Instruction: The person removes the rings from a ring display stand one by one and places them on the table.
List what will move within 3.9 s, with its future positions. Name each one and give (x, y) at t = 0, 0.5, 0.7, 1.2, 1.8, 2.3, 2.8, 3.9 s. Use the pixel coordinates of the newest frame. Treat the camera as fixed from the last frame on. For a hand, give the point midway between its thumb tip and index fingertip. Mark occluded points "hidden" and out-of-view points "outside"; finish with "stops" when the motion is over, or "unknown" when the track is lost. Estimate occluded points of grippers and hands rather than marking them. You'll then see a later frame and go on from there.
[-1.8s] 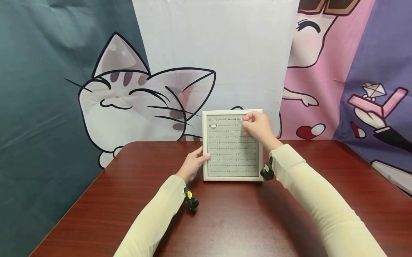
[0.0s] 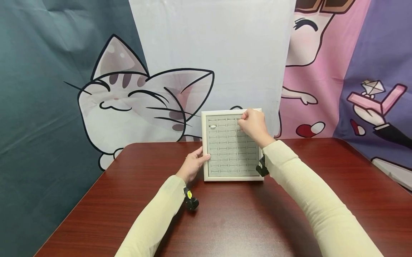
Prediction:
thin gold ring: hidden hidden hidden (247, 121) (261, 123) (269, 133) (274, 144) (290, 170)
right hand: (242, 122) (243, 121) (244, 122) (251, 124) (265, 129) (271, 137) (277, 149) (294, 174)

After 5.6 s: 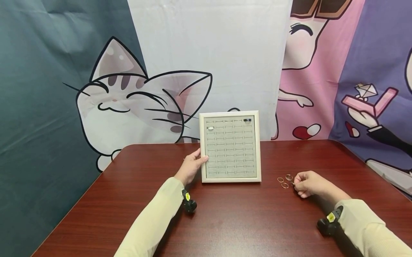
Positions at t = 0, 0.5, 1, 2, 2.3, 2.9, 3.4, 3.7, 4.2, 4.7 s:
right hand: (296, 190) (296, 189) (293, 166) (255, 124) (252, 121) stops

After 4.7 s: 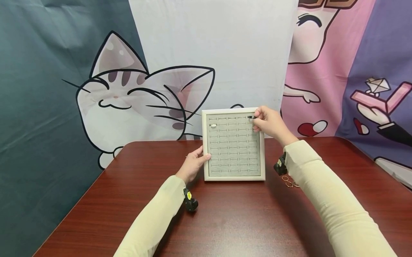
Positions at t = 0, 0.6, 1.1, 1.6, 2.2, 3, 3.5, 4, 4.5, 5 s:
black ring: (251, 117) (253, 118) (258, 116) (267, 133) (287, 159) (294, 181) (298, 189) stops
right hand: (256, 119) (257, 121) (258, 123) (267, 139) (288, 166) (299, 188) (303, 197) (304, 196) (302, 197) (299, 187)

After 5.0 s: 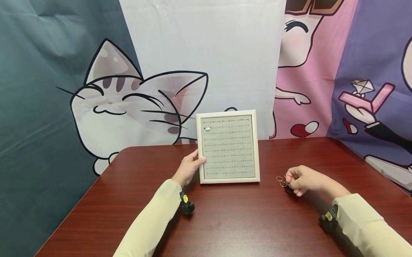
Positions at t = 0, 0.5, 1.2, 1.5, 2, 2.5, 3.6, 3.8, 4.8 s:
right hand: (292, 187) (268, 160) (233, 143) (223, 138) (211, 133) (208, 131) (209, 132) (209, 132) (216, 130)

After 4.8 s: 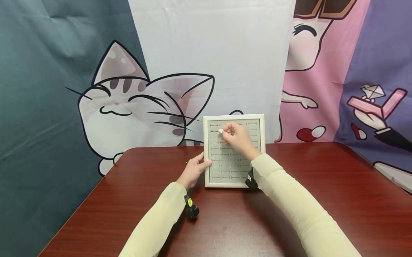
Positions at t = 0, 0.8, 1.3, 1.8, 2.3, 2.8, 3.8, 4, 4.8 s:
white ring: (221, 131) (241, 137) (253, 144) (262, 151) (275, 158) (288, 165) (303, 184) (305, 187) (305, 193)
right hand: (222, 133) (243, 142) (255, 148) (264, 156) (277, 162) (290, 170) (305, 191) (306, 194) (308, 200)

